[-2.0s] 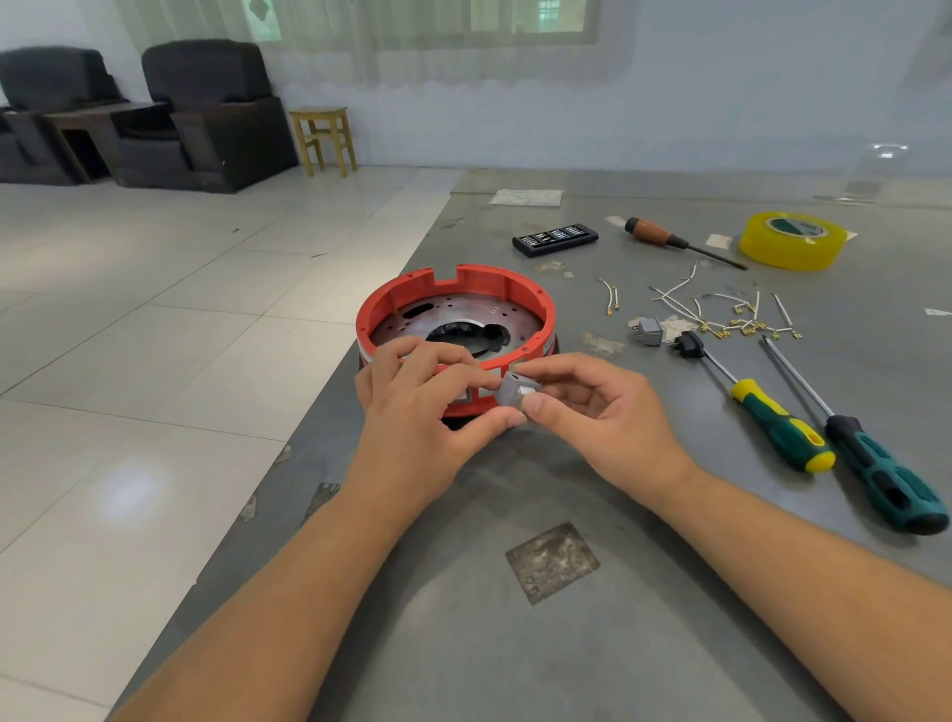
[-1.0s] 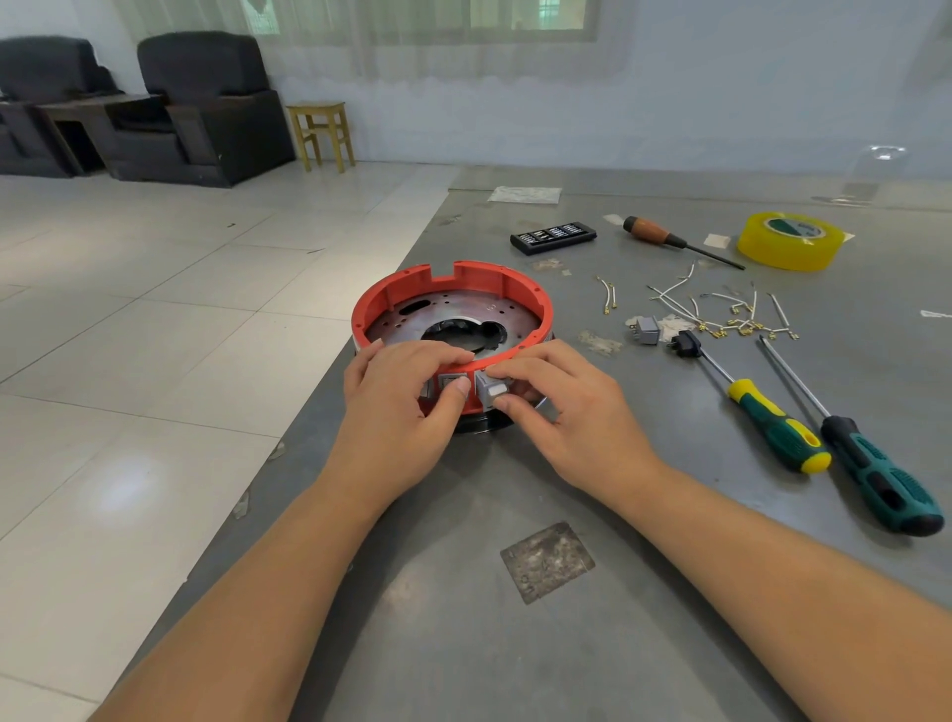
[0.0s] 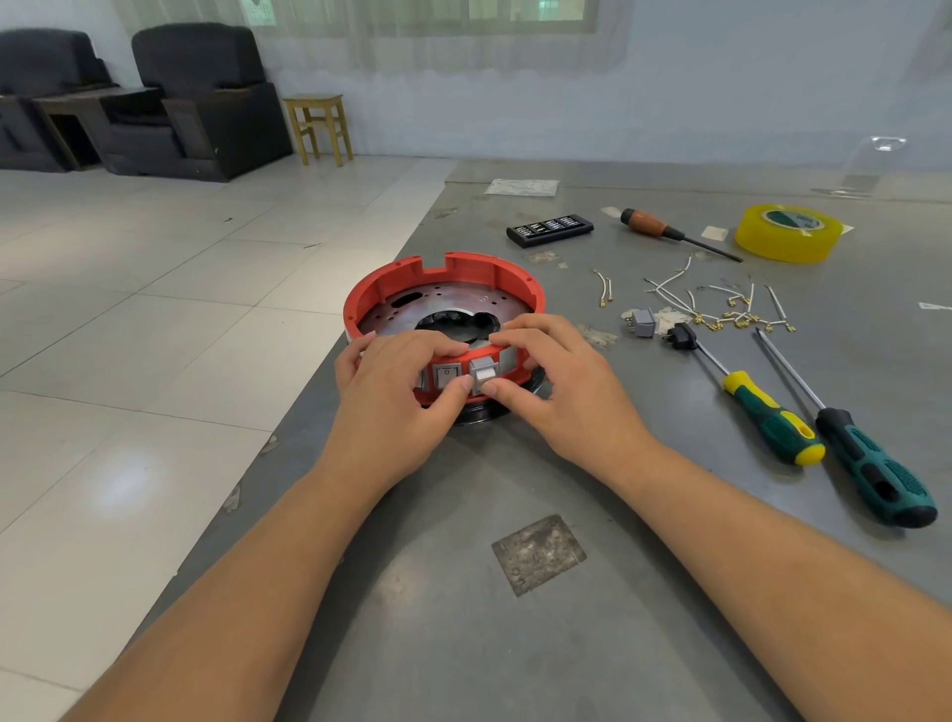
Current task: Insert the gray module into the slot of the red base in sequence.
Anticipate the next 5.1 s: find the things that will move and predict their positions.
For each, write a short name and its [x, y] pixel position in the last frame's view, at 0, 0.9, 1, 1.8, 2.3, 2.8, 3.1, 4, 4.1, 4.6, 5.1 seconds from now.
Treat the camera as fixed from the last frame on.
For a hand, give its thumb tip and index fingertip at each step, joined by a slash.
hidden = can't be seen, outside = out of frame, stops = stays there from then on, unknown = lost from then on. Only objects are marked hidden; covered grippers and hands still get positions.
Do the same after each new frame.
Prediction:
gray module: [483, 372] [484, 376] [484, 375] [472, 384] [471, 384] [470, 384] [471, 384] [464, 377] stops
gray module: [640, 323] [640, 323] [640, 323] [640, 323] [640, 323] [640, 323] [640, 323] [615, 327] [612, 327] [599, 329] [505, 370]
left hand: [466, 375]/[464, 348] [468, 376]/[463, 353] [468, 376]/[466, 351] [454, 381]/[462, 349] [451, 376]/[458, 349] [461, 371]/[461, 352] [457, 372]/[459, 351] [472, 377]/[472, 359] [473, 376]/[473, 357] [472, 366]/[467, 333] [506, 384]/[499, 342]
right hand: [492, 379]/[495, 339] [505, 373]/[498, 343] [505, 372]/[496, 344] [495, 381]/[494, 354] [493, 375]/[494, 354] [482, 370]/[493, 355] [508, 372]/[497, 335] [596, 337]/[618, 308] [603, 341]/[621, 320] [596, 345]/[592, 307] [508, 380]/[504, 326]

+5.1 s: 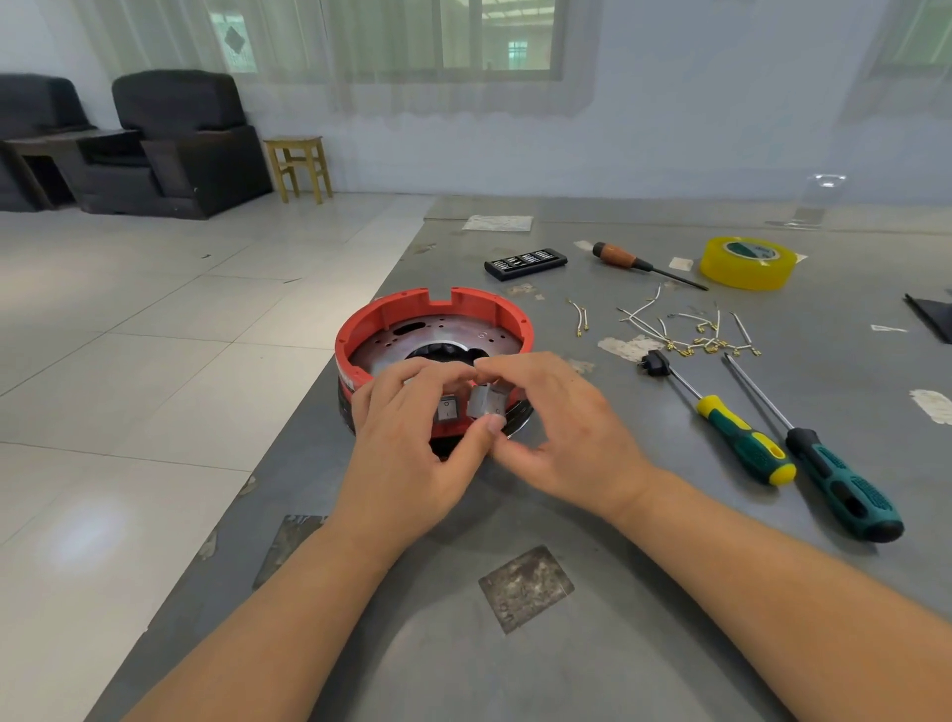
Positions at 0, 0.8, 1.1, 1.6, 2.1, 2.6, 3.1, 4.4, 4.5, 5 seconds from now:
left hand: [488, 415]/[480, 373] [486, 415]/[458, 358] [481, 419]/[465, 367] [482, 417]/[466, 382] [472, 408]/[469, 377] [464, 404]/[470, 380] [456, 417]/[457, 370] [472, 419]/[456, 381] [471, 416]/[456, 382] [463, 415]/[454, 381]
right hand: [490, 411]/[484, 358] [494, 407]/[485, 372] [494, 404]/[490, 375] [503, 399]/[489, 367] [494, 399]/[480, 368] [486, 414]/[481, 369] [494, 414]/[499, 389] [495, 412]/[492, 392] [495, 410]/[491, 390] [487, 408]/[487, 373]

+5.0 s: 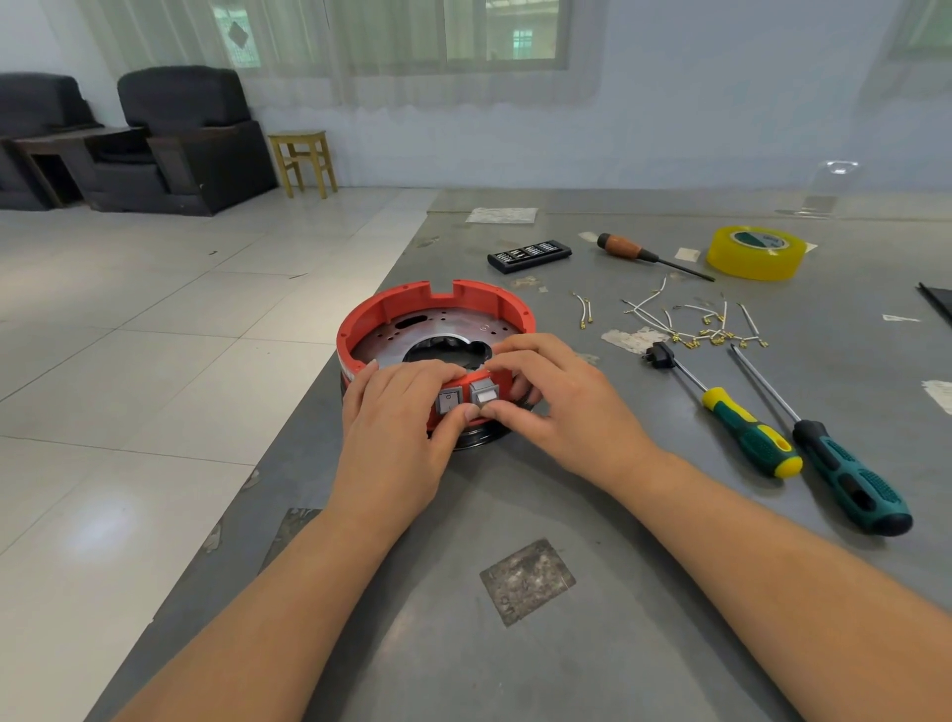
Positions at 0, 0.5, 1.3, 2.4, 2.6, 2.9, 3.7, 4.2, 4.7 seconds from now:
red round base: [437, 359] [437, 358] [440, 360] [439, 360] [440, 361] [438, 364] [438, 368] [446, 368] [471, 373]
gray module: [483, 393] [486, 391] [471, 399] [460, 397] [454, 397] [452, 399] [417, 325] stops
left hand: [465, 408]/[456, 374] [463, 410]/[455, 377] [453, 407]/[451, 382] [454, 406]/[451, 374] [427, 401]/[422, 345] [404, 398]/[417, 369] [421, 407]/[417, 383] [449, 417]/[437, 385] [425, 405]/[437, 375]
right hand: [488, 401]/[489, 366] [508, 394]/[490, 369] [491, 399]/[480, 372] [485, 392]/[481, 371] [477, 404]/[480, 371] [475, 392]/[483, 377] [467, 397]/[500, 378] [468, 397]/[507, 379] [549, 359]/[542, 364]

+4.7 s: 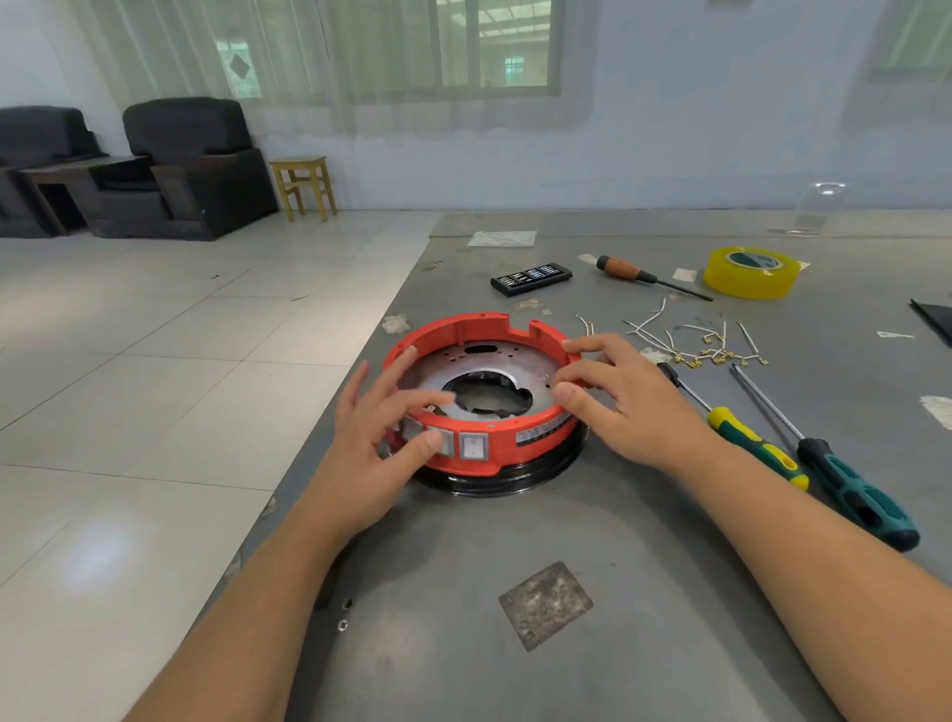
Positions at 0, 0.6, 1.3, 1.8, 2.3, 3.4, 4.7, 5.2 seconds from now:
red round base: [483, 399] [501, 428] [484, 415] [491, 411] [493, 420] stops
black plug: [668, 372] [668, 372] [668, 372] hidden hidden [499, 415] [492, 439] [487, 446]
left hand: [440, 431]/[451, 402] [482, 488]/[437, 485] [527, 440]/[474, 481] [501, 435]/[490, 459] [484, 448]/[483, 462] [523, 429]/[494, 405] [436, 454]/[472, 428] [463, 464]/[475, 440]
right hand: [559, 384]/[551, 387] [559, 338]/[565, 328] [574, 390]/[578, 412] [643, 390]/[644, 378] [620, 377]/[612, 385] [525, 397]/[502, 403] [499, 440]/[495, 420] [497, 442]/[498, 428]

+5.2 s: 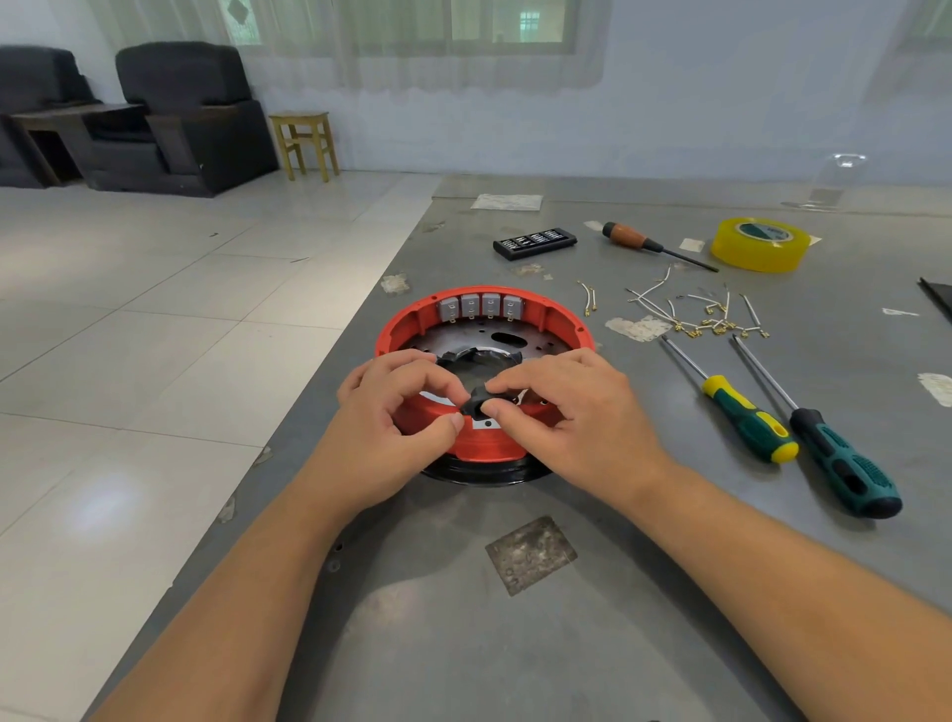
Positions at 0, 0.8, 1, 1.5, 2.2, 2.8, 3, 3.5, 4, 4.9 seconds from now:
black plug: [480, 402] [487, 401] [492, 403] [491, 408] [490, 412] [491, 413] [492, 416] [493, 423] [493, 423] [500, 419]
left hand: [455, 417]/[468, 395] [477, 413]/[465, 406] [471, 411]/[463, 409] [465, 428]/[466, 404] [479, 479]/[465, 410] [466, 461]/[469, 401] [468, 462]/[469, 406] [468, 461]/[468, 420] [471, 458]/[479, 410] [495, 458]/[490, 404]
right hand: [490, 397]/[492, 384] [508, 400]/[517, 395] [520, 406]/[517, 407] [523, 420]/[512, 384] [507, 460]/[505, 398] [507, 458]/[499, 395] [509, 455]/[500, 397] [507, 457]/[496, 402] [509, 452]/[500, 401] [675, 379]/[675, 355]

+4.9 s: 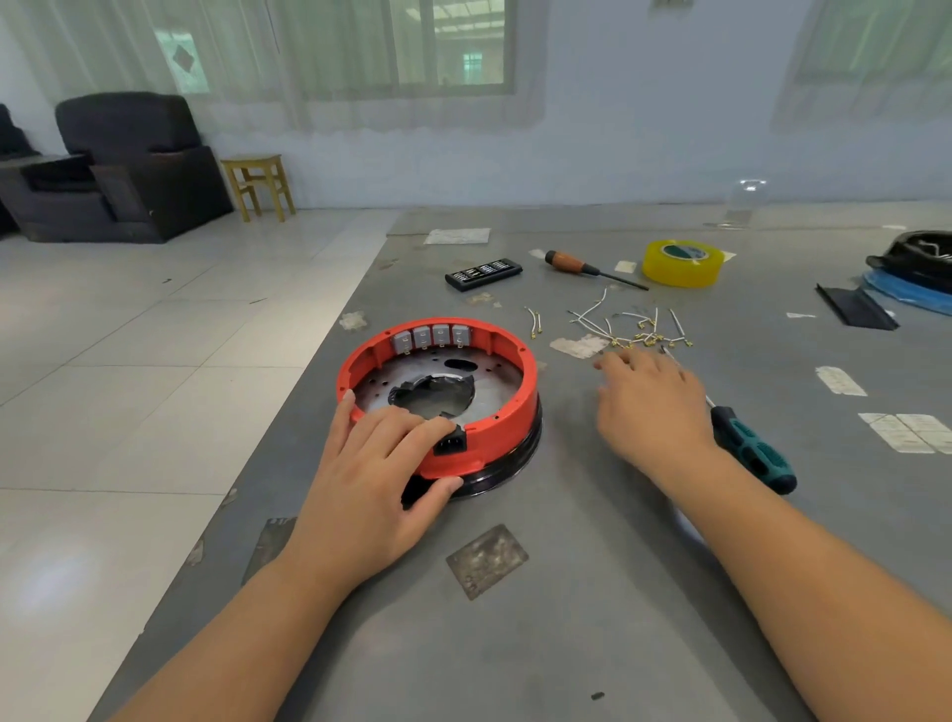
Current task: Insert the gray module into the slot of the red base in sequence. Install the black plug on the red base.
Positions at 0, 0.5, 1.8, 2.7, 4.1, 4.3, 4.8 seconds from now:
red round base: [439, 402] [441, 400] [423, 335] [396, 309] [378, 308] stops
short white wire: [533, 320] [533, 320] [533, 320] [533, 320] [506, 338] [502, 349] [512, 364]
short white wire: [540, 322] [540, 322] [540, 322] [540, 322] [518, 335] [513, 347] [516, 355]
left hand: [449, 475]/[442, 426] [455, 474]/[447, 421] [414, 432]/[332, 331] [397, 383]/[361, 376] [382, 381]/[350, 371] stops
right hand: [607, 390]/[607, 368] [664, 406]/[655, 394] [493, 340]/[495, 346] [508, 321]/[472, 331] [489, 382]/[508, 361] [492, 392]/[504, 368] [545, 376]/[532, 376]

